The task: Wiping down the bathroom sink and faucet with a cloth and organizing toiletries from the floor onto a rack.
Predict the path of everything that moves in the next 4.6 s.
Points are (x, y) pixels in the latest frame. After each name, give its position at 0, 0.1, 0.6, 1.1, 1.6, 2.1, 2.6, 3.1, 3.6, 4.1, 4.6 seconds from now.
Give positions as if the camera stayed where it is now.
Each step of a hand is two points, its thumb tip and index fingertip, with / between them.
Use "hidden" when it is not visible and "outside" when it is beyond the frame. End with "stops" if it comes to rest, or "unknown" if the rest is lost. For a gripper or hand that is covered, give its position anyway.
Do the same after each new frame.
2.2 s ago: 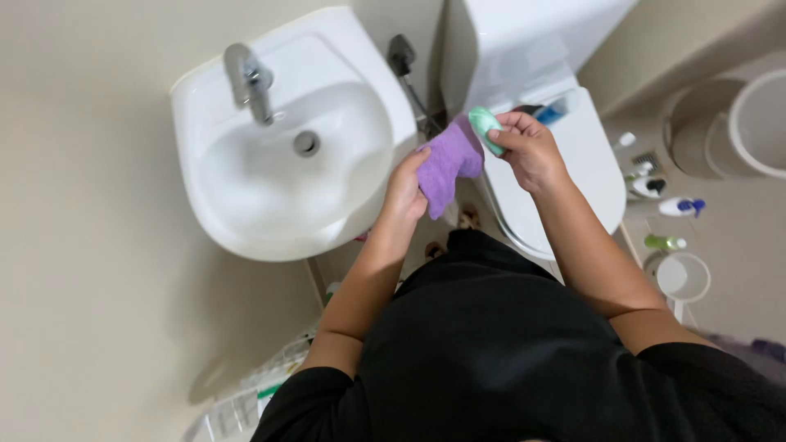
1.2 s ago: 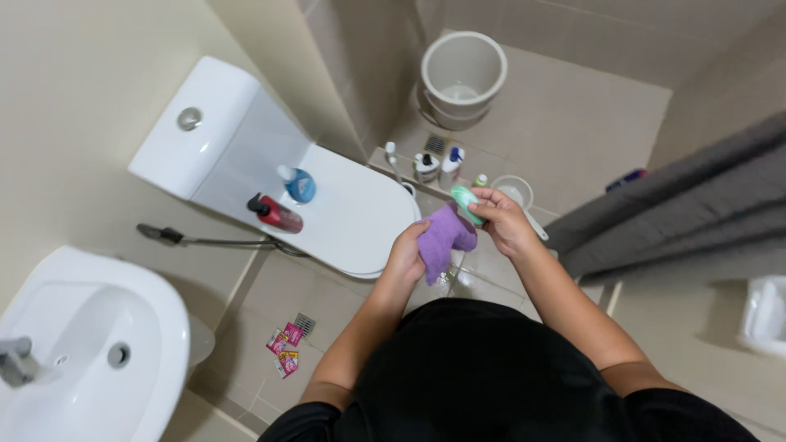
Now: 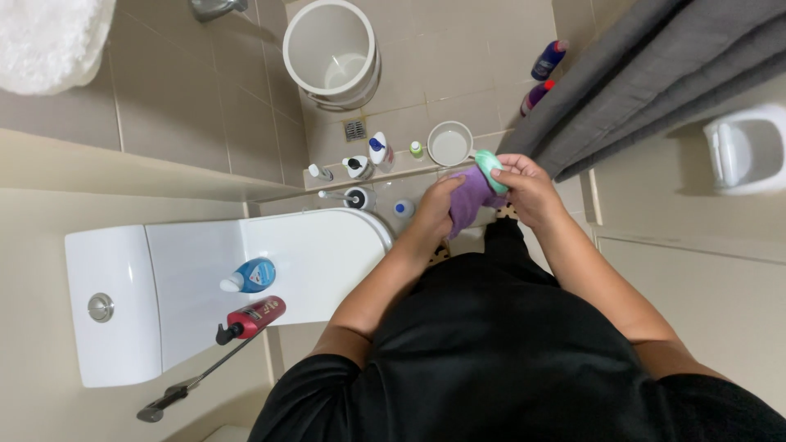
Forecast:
purple cloth: (470, 196) (478, 180) (494, 99) (445, 57) (420, 32) outside outside outside outside outside outside
green soap bar: (491, 169) (496, 148) (518, 54) (465, 9) outside outside outside outside outside outside outside
left hand: (465, 174)/(464, 172) (474, 155)/(472, 155) (478, 84)/(476, 83) (438, 42)/(437, 38) (410, 16)/(410, 16) outside outside outside outside outside outside
right hand: (490, 171)/(497, 159) (492, 151)/(498, 138) (511, 62)/(514, 51) (463, 20)/(469, 9) (440, 3)/outside outside outside outside outside outside outside

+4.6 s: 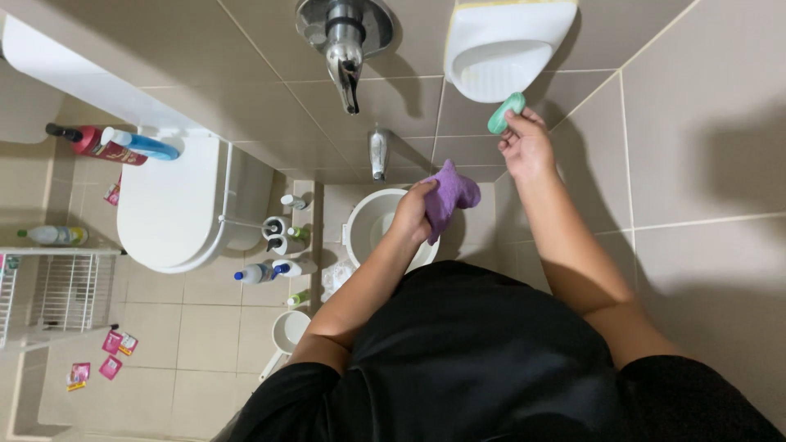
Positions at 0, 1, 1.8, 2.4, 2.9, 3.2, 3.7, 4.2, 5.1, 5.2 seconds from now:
purple cloth: (450, 194) (448, 182) (448, 187) (446, 186) (422, 211) (401, 253) (342, 378) outside outside outside
green soap bar: (506, 113) (494, 73) (494, 73) (494, 73) (494, 73) (494, 73) hidden hidden hidden hidden
left hand: (438, 176)/(437, 174) (437, 163)/(436, 164) (436, 168)/(437, 168) (431, 169)/(433, 168) (403, 201)/(404, 201) (396, 240)/(394, 235) (331, 377)/(327, 365) outside outside outside
right hand: (504, 108)/(522, 108) (494, 88)/(510, 84) (485, 93)/(496, 89) (474, 133)/(477, 128) (428, 166)/(428, 164) (397, 242)/(389, 226) (334, 377)/(338, 366) outside outside outside

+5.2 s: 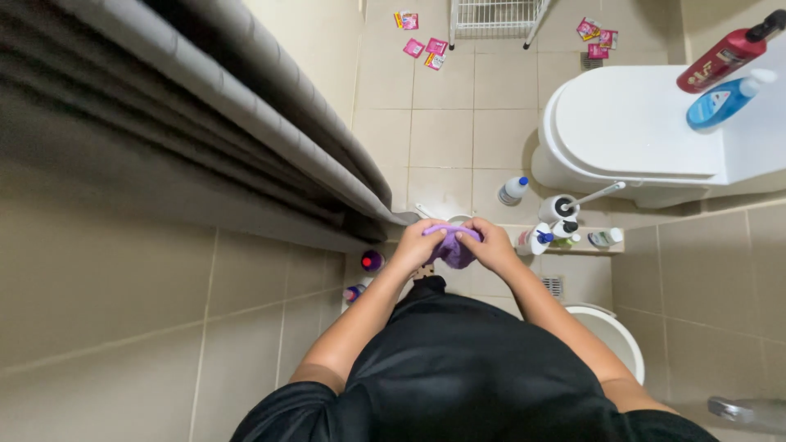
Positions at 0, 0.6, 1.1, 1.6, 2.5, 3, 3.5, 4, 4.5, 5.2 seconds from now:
purple cloth: (453, 243) (424, 151) (423, 96) outside outside outside outside outside outside outside
left hand: (448, 233)/(450, 224) (415, 141)/(421, 132) (413, 84)/(417, 76) outside outside outside outside outside outside outside
right hand: (459, 238)/(461, 233) (428, 147)/(431, 144) (428, 83)/(430, 84) outside outside outside outside outside outside outside

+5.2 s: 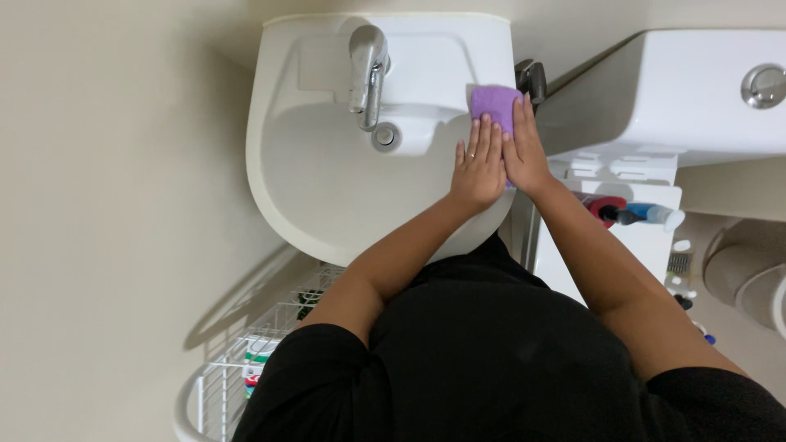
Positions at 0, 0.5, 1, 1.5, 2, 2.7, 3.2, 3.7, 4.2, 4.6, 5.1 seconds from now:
purple cloth: (495, 117) (472, 39) (464, 74) (423, 68) (456, 86) (448, 46) (433, 49) (473, 40) (496, 85) (492, 97) (487, 129)
left hand: (500, 163)/(498, 126) (470, 84)/(457, 55) (461, 117)/(449, 92) (422, 137)/(406, 102) (454, 126)/(448, 99) (462, 66)/(436, 33) (437, 62)/(404, 44) (508, 75)/(477, 34) (526, 106)/(506, 72) (508, 123)/(483, 89) (509, 166)/(477, 138)
right hand: (505, 132)/(516, 97) (470, 63)/(488, 22) (458, 104)/(461, 64) (403, 104)/(400, 57) (455, 124)/(449, 82) (437, 66)/(446, 20) (409, 69)/(396, 30) (467, 65)/(480, 22) (497, 119)/(507, 72) (498, 110)/(486, 77) (492, 148)/(475, 136)

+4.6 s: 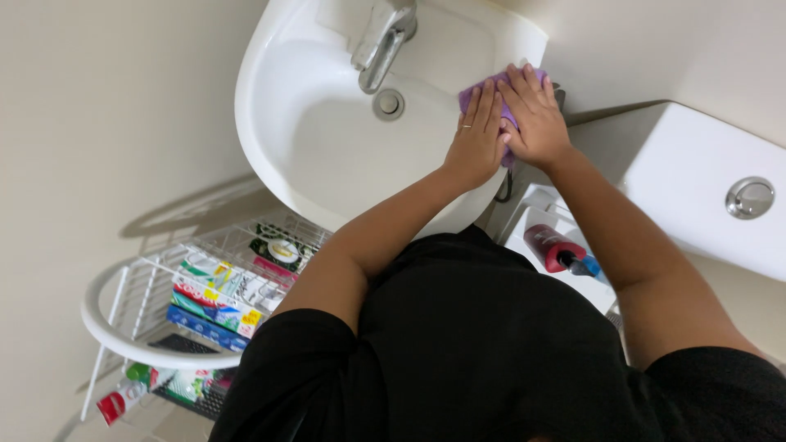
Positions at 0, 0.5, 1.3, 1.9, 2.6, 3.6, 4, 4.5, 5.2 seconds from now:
purple cloth: (501, 106) (484, 136) (415, 217) (318, 211) (293, 202) (232, 57) outside outside (346, 17)
left hand: (507, 138)/(496, 95) (493, 180)/(473, 141) (406, 242)/(406, 217) (338, 242)/(313, 224) (313, 199)/(292, 206) (252, 62)/(245, 55) outside outside (365, 62)/(373, 29)
right hand: (500, 121)/(503, 83) (479, 157)/(469, 138) (399, 239)/(403, 207) (330, 232)/(319, 199) (322, 221)/(298, 193) (249, 104)/(230, 59) (294, 30)/outside (355, 14)/outside outside

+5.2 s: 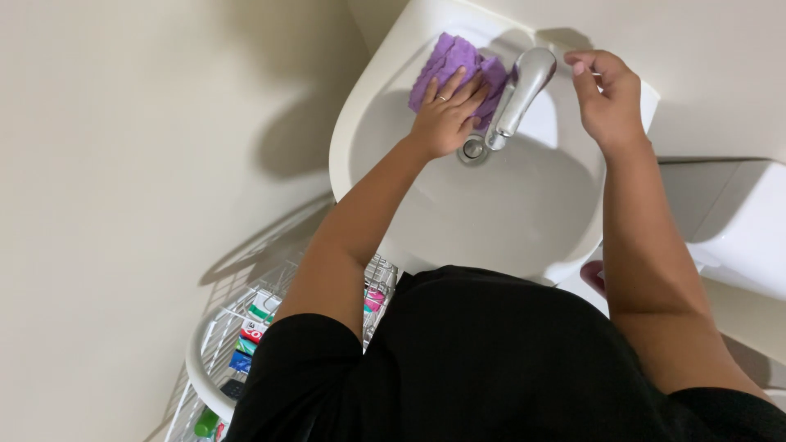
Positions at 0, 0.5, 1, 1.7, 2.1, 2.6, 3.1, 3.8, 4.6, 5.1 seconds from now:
purple cloth: (458, 76) (464, 61) (463, 70) (455, 71) (393, 67) (352, 130) (437, 202) (606, 168) (588, 169) (578, 192)
left hand: (473, 119)/(486, 88) (485, 90)/(491, 53) (483, 87)/(485, 54) (475, 103)/(477, 66) (399, 87)/(387, 56) (363, 154)/(342, 124) (440, 198)/(441, 189) (506, 179)/(527, 178) (568, 174)/(560, 174) (564, 178)/(554, 159)
right hand: (578, 67)/(569, 61) (569, 122)/(567, 110) (560, 128)/(557, 118) (586, 129)/(582, 123) (579, 148)/(573, 142) (487, 174)/(484, 170) (465, 182)/(459, 178) (649, 140)/(638, 149) (634, 139)/(604, 140) (647, 195)/(583, 168)

